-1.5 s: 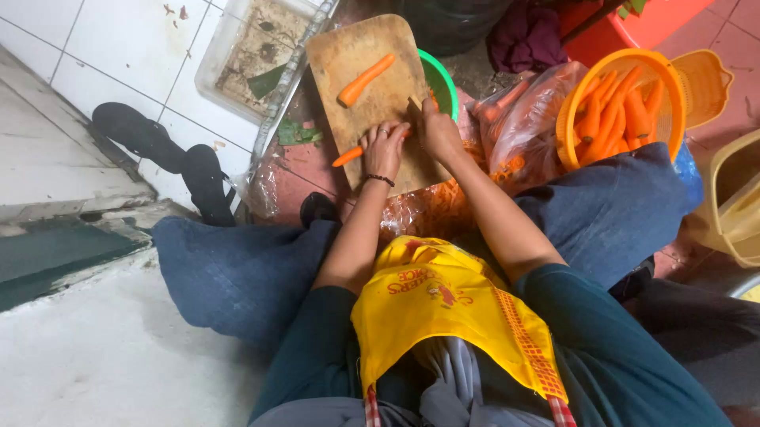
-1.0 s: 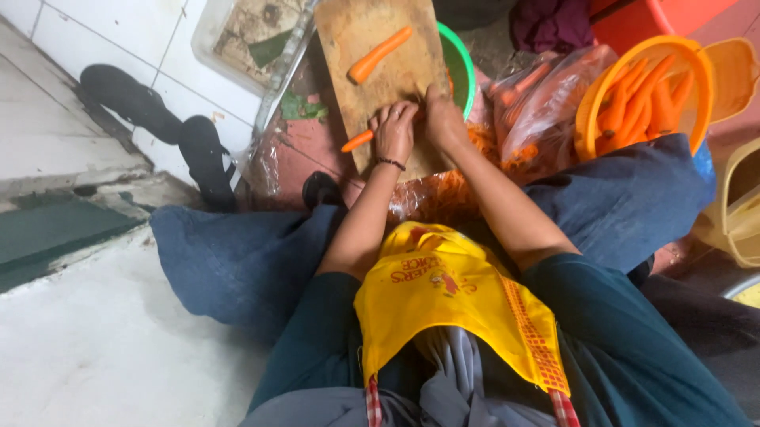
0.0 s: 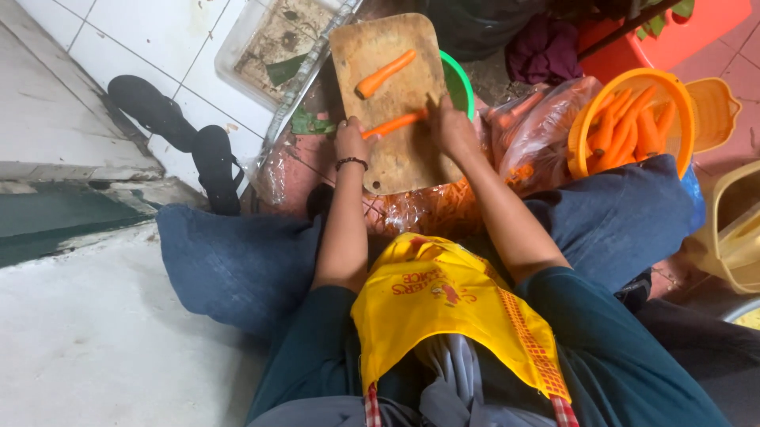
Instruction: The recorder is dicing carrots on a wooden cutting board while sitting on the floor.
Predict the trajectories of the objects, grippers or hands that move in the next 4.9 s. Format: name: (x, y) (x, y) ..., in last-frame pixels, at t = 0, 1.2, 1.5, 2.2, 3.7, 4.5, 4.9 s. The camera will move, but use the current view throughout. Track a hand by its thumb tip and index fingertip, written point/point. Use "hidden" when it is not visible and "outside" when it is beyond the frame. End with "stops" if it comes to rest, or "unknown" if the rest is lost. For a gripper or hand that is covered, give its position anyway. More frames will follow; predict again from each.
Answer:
crinkle-cut knife: (432, 104) (391, 110) (380, 117) (412, 118) (410, 115) (423, 130) (428, 126)
peeled carrot: (394, 123) (398, 126) (409, 112) (400, 131) (397, 109) (407, 117) (391, 129)
left hand: (378, 137)/(361, 130) (381, 144)/(376, 132) (375, 135)/(377, 125) (401, 129)/(398, 126) (408, 131)/(396, 111) (409, 135)/(400, 112) (391, 118)/(389, 121)
right hand: (437, 111)/(444, 109) (408, 119)/(406, 108) (395, 132)/(395, 123) (414, 135)/(422, 125) (418, 138)/(415, 101) (430, 146)/(430, 126) (433, 139)/(440, 124)

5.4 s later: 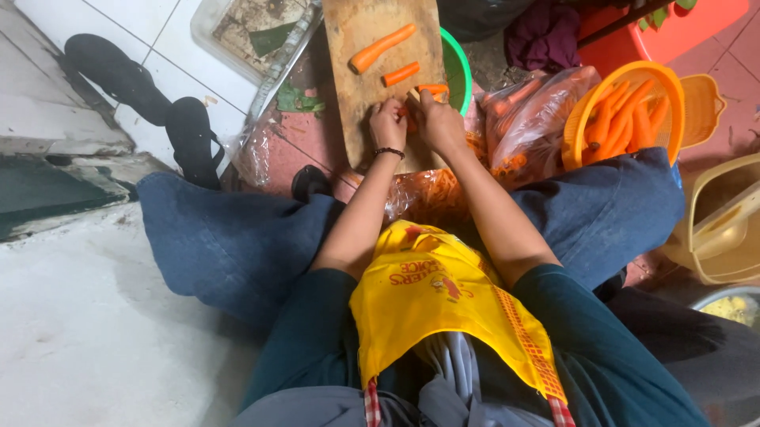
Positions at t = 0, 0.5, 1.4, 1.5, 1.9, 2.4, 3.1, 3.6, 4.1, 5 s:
crinkle-cut knife: (414, 98) (408, 102) (408, 100) (413, 99) (443, 101) (431, 116) (417, 106) (414, 104) (411, 101) (415, 97)
right hand: (420, 113)/(425, 102) (413, 117)/(419, 103) (411, 115)/(418, 94) (413, 113)/(422, 99) (441, 115)/(453, 101) (428, 117)/(441, 119) (424, 116)/(429, 111) (427, 116)/(427, 109) (426, 114)/(425, 105) (423, 111)/(427, 98)

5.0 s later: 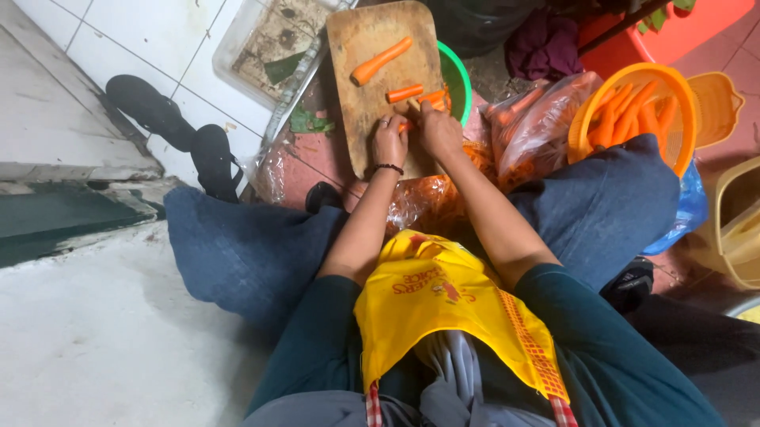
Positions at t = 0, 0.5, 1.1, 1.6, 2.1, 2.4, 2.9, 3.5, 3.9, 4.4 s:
crinkle-cut knife: (413, 107) (411, 107) (405, 109) (422, 100) (457, 102) (393, 142) (418, 107) (400, 107) (410, 103) (402, 108)
peeled carrot: (406, 126) (404, 126) (406, 122) (407, 120) (427, 106) (378, 100) (409, 124) stops
left hand: (403, 130)/(403, 120) (402, 130)/(402, 122) (399, 134)/(399, 126) (398, 127)/(398, 115) (423, 111)/(423, 101) (370, 95)/(365, 82) (406, 123)/(403, 114) (397, 115)/(400, 118) stops
right hand: (422, 120)/(426, 107) (418, 121)/(424, 104) (415, 123)/(420, 114) (424, 112)/(435, 103) (456, 113)/(467, 103) (401, 147)/(410, 135) (423, 117)/(430, 112) (417, 120)/(416, 110) (411, 117)/(419, 107) (412, 122)/(414, 112)

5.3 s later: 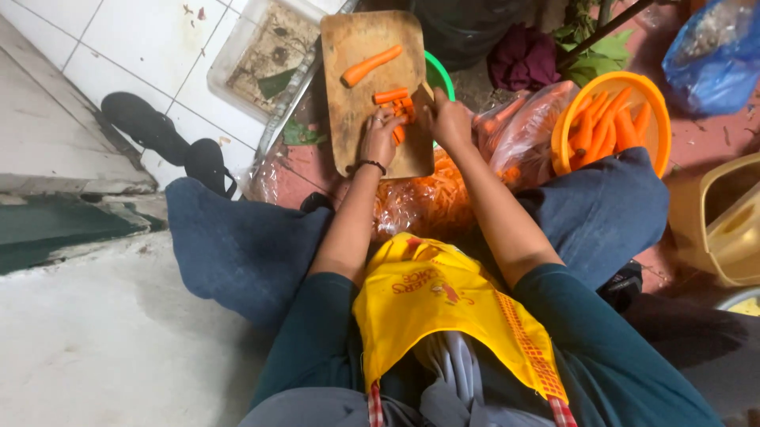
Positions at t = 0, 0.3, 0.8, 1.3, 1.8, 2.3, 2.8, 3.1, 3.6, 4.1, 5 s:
crinkle-cut knife: (426, 95) (417, 126) (404, 112) (396, 113) (394, 115) (395, 112) (397, 111) (389, 111) (386, 111) (387, 114) (408, 144)
wooden cutting board: (378, 95) (378, 95) (378, 95) (378, 95) (378, 95) (378, 95) (378, 95) (378, 95) (378, 95) (362, 98) (370, 114)
thin carrot tip segment: (420, 94) (420, 94) (420, 94) (420, 94) (420, 94) (420, 94) (420, 94) (420, 94) (420, 94) (420, 94) (402, 135)
left hand: (386, 135)/(402, 120) (391, 138)/(393, 124) (392, 135)/(393, 119) (392, 133)/(394, 126) (390, 133)/(393, 123) (387, 134)/(391, 127) (389, 131)/(394, 125) (383, 129)/(387, 124) (382, 125)/(385, 124) (338, 134)/(331, 126) (401, 89)/(406, 84)
right hand: (425, 109)/(435, 100) (416, 130)/(426, 125) (413, 125)/(416, 120) (407, 128)/(409, 120) (403, 127)/(407, 120) (407, 124)/(408, 119) (404, 126)/(409, 119) (399, 123)/(402, 118) (395, 123)/(399, 120) (391, 123)/(399, 119) (416, 148)/(413, 138)

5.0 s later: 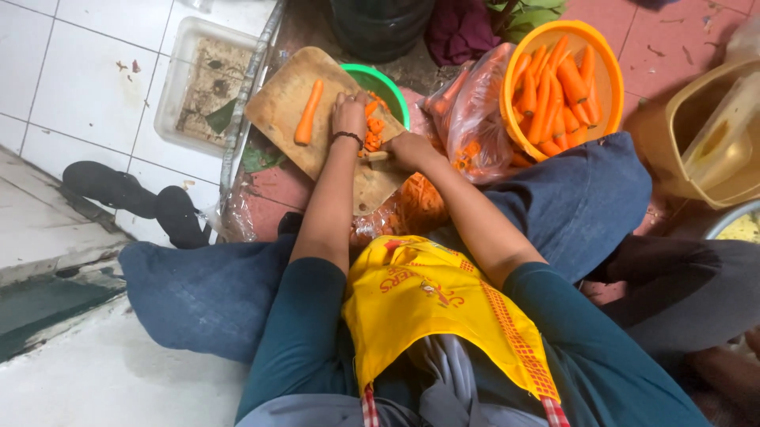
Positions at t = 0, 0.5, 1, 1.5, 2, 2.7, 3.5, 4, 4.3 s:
crinkle-cut knife: (378, 159) (370, 149) (364, 138) (353, 148) (355, 148) (353, 153) (369, 148) (358, 152) (352, 150)
thin carrot tip segment: (367, 151) (362, 172) (349, 162) (343, 160) hidden hidden (339, 165) stops
left hand: (361, 106)/(364, 100) (363, 174)/(357, 163) (361, 159)/(354, 154) (359, 161)/(355, 156) (360, 159)/(353, 156) (355, 162)/(351, 156) (358, 164)/(350, 148) (353, 164)/(343, 158) (354, 164)/(343, 159)
right hand: (386, 161)/(382, 152) (376, 156)/(383, 147) (372, 147)/(375, 138) (361, 156)/(365, 147) (364, 160)/(370, 151) (360, 161)/(366, 154) (375, 155)/(382, 150) (365, 159)/(371, 154) (358, 158)/(364, 152)

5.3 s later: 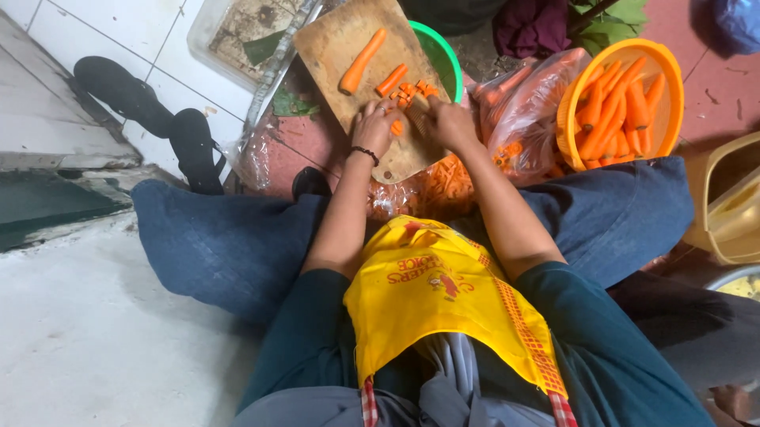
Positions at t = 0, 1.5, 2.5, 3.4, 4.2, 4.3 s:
crinkle-cut knife: (418, 109) (414, 99) (405, 102) (402, 128) (424, 69) (419, 83)
short cylindrical carrot segment: (391, 79) (391, 79) (391, 79) (398, 81) (360, 108) (342, 109)
left hand: (391, 133)/(401, 119) (399, 125)/(397, 120) (398, 123)/(399, 120) (387, 97)/(390, 73) (354, 132)/(349, 109) (342, 128)/(331, 110)
right hand: (425, 116)/(432, 107) (417, 109)/(424, 106) (408, 114)/(416, 108) (413, 134)/(413, 123) (430, 84)/(435, 74) (427, 93)/(432, 81)

